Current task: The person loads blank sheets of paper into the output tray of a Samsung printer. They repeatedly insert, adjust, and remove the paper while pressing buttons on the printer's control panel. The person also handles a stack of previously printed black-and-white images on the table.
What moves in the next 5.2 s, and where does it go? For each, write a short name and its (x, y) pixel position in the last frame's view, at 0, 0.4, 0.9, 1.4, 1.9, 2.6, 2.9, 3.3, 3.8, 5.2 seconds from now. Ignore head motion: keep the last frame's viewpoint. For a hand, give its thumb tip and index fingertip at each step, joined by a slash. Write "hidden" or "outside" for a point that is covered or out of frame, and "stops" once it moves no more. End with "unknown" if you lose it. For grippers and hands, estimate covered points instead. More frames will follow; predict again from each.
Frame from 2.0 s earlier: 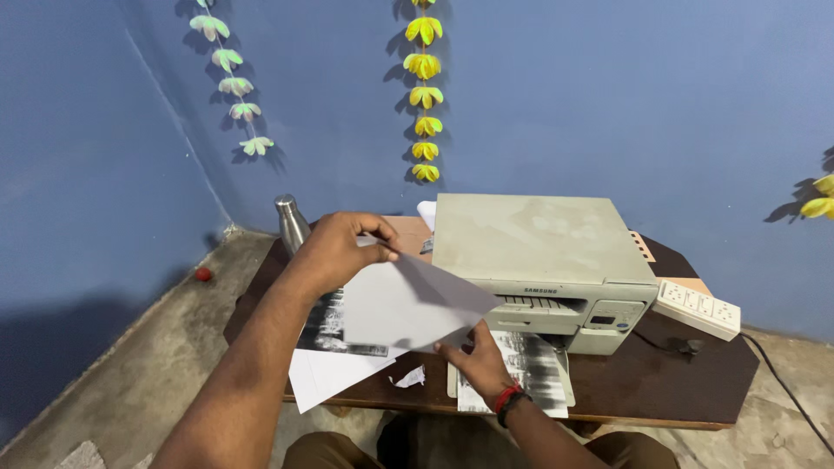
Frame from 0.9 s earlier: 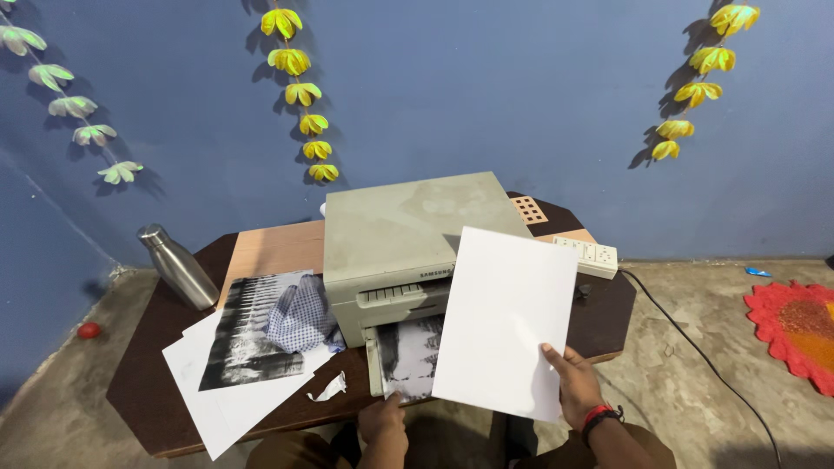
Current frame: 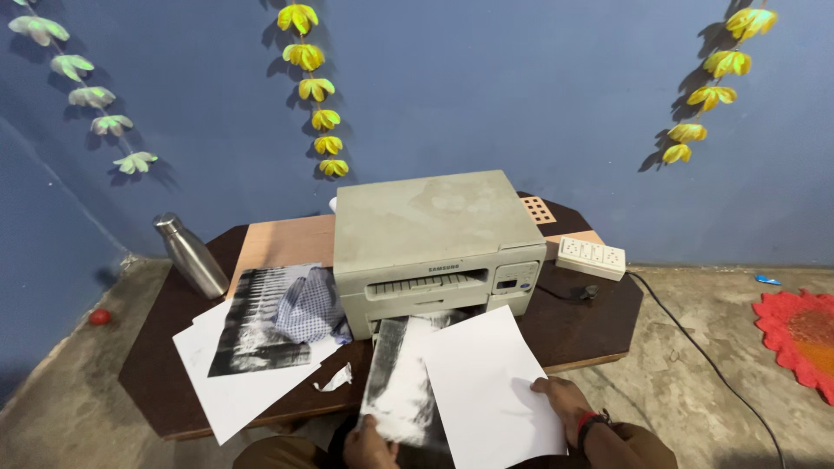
blank white paper: (493, 388) (449, 392) (439, 375) (442, 378) (439, 373) (435, 356) (439, 354) (437, 353) (435, 348) (441, 352)
black-and-white printed sheet: (404, 378) (329, 413) (250, 348) (269, 333) stops
left hand: (372, 414)/(371, 419) (264, 413)/(256, 418) (209, 427)/(207, 435) (256, 380)/(233, 416) (450, 411)/(428, 384) (455, 384)/(429, 355) (444, 383)/(424, 358) (437, 387)/(417, 362) (435, 381)/(414, 354) (463, 252)/(460, 228)
right hand: (533, 385)/(535, 390) (490, 384)/(489, 388) (477, 369)/(481, 361) (481, 371)/(486, 358) (483, 362)/(497, 347) (473, 397)/(472, 363) (472, 391)/(474, 364) (470, 386)/(473, 359) (468, 383)/(471, 357) (512, 324)/(518, 313)

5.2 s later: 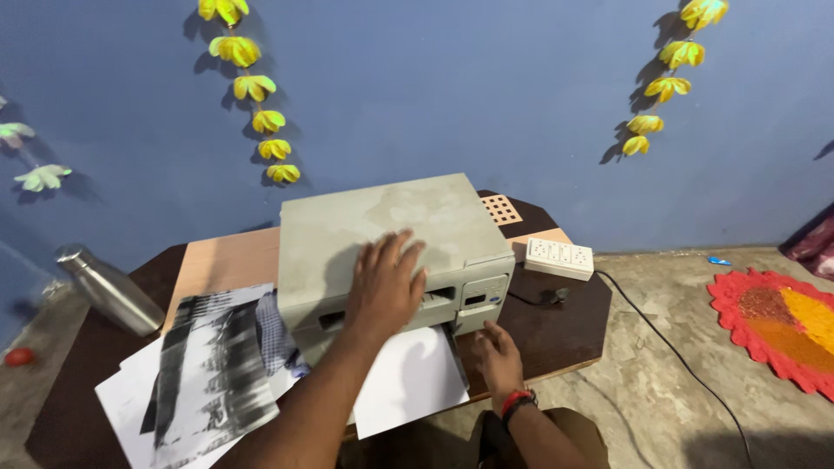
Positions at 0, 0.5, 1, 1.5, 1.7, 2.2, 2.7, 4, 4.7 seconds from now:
left hand: (423, 273)/(418, 245) (419, 247)/(404, 222) (418, 249)/(403, 224) (419, 249)/(404, 223) (419, 248)/(404, 224) (420, 249)/(404, 224) (418, 249)/(403, 223) (444, 232)/(430, 220) (481, 220)/(463, 214)
right hand: (482, 338)/(488, 324) (495, 310)/(486, 310) (496, 317)/(487, 312) (496, 305)/(485, 308) (500, 305)/(491, 311) (502, 305)/(486, 307) (509, 314)/(495, 317) (524, 304)/(511, 296) (549, 301)/(551, 294)

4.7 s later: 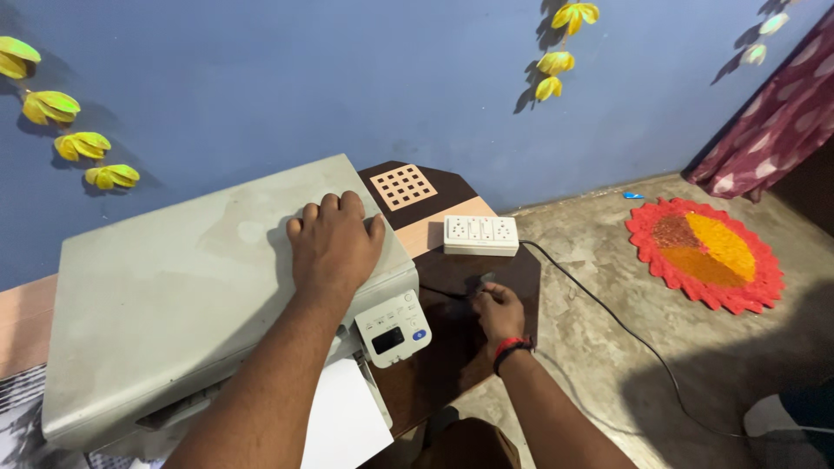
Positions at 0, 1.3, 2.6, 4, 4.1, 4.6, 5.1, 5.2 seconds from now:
black power plug: (483, 289) (501, 223) (512, 226) (505, 226) (506, 225) (506, 227) (513, 235) (513, 235)
right hand: (480, 292)/(481, 282) (510, 236)/(515, 230) (519, 239)/(521, 244) (514, 239)/(506, 225) (518, 236)/(506, 225) (519, 246)/(509, 230) (530, 238)/(515, 200) (526, 249)/(511, 218)

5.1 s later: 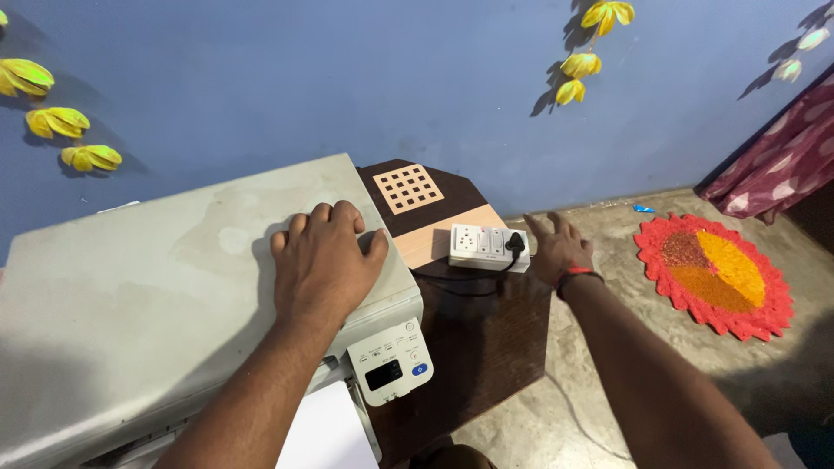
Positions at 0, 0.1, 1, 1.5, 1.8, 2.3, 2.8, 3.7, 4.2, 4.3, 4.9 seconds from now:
blank white paper: (326, 433) (326, 433) (326, 433) (326, 433) (326, 433) (326, 433) (326, 433) (307, 436) (308, 436) (305, 438) (288, 462)
left hand: (377, 241)/(355, 233) (378, 240)/(357, 232) (385, 234)/(360, 231) (355, 297)/(367, 278) (224, 341)/(231, 309) (184, 340)/(186, 305) (194, 320)/(184, 289) (199, 324)/(177, 299) (194, 322)/(174, 301) (193, 322)/(173, 301) (185, 327)/(164, 305)
right hand: (541, 256)/(527, 214) (536, 267)/(521, 232) (515, 247)/(519, 205) (432, 330)/(395, 287) (398, 326)/(382, 298) (392, 295)/(346, 277) (397, 306)/(346, 285) outside/(273, 461) outside/(277, 454) outside/(274, 454) (294, 388)/(278, 342)

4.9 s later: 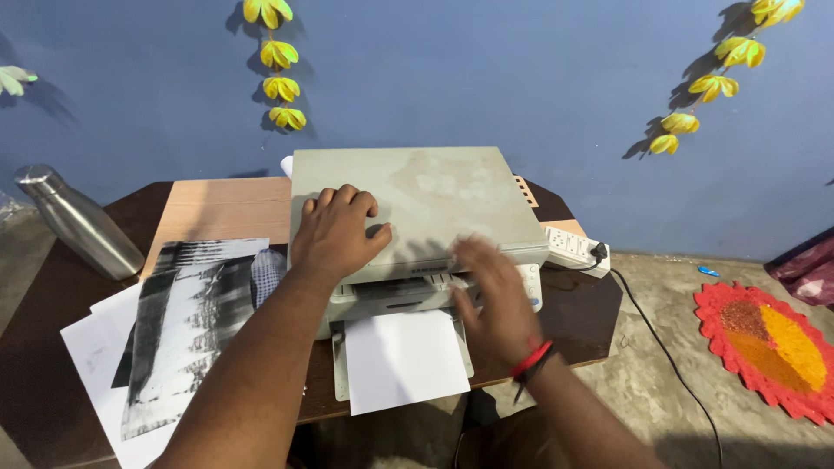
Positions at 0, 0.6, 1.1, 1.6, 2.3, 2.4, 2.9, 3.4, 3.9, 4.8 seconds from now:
left hand: (386, 232)/(370, 216) (390, 229)/(373, 198) (380, 233)/(366, 206) stops
right hand: (453, 290)/(454, 252) (485, 251)/(497, 214) (511, 317)/(528, 273) (518, 322)/(549, 278) (507, 306)/(538, 268) (504, 305)/(537, 266) (492, 336)/(528, 297) (506, 341)/(545, 307) stops

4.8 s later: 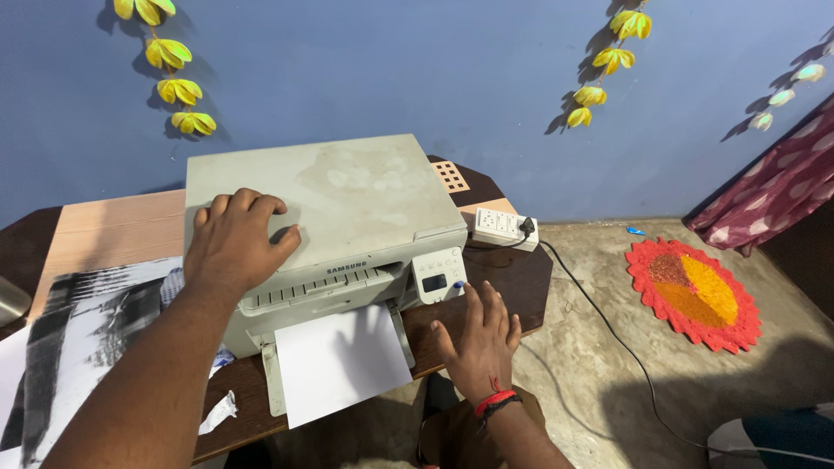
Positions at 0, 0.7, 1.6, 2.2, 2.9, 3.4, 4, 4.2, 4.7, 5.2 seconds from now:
left hand: (294, 234)/(276, 209) (290, 239)/(274, 212) (283, 250)/(264, 220) (291, 240)/(273, 216) (292, 235)/(275, 209) (293, 233)/(275, 207) (294, 236)/(278, 209) (296, 240)/(278, 214) (290, 237)/(275, 210) (283, 235)/(267, 209)
right hand: (438, 325)/(471, 286) (528, 268)/(545, 237) (550, 244)/(536, 224) (521, 266)/(527, 226) (461, 291)/(460, 258) (464, 332)/(477, 296) (469, 340)/(486, 300) (470, 326)/(489, 286) (455, 316)/(474, 277) (450, 315)/(473, 277)

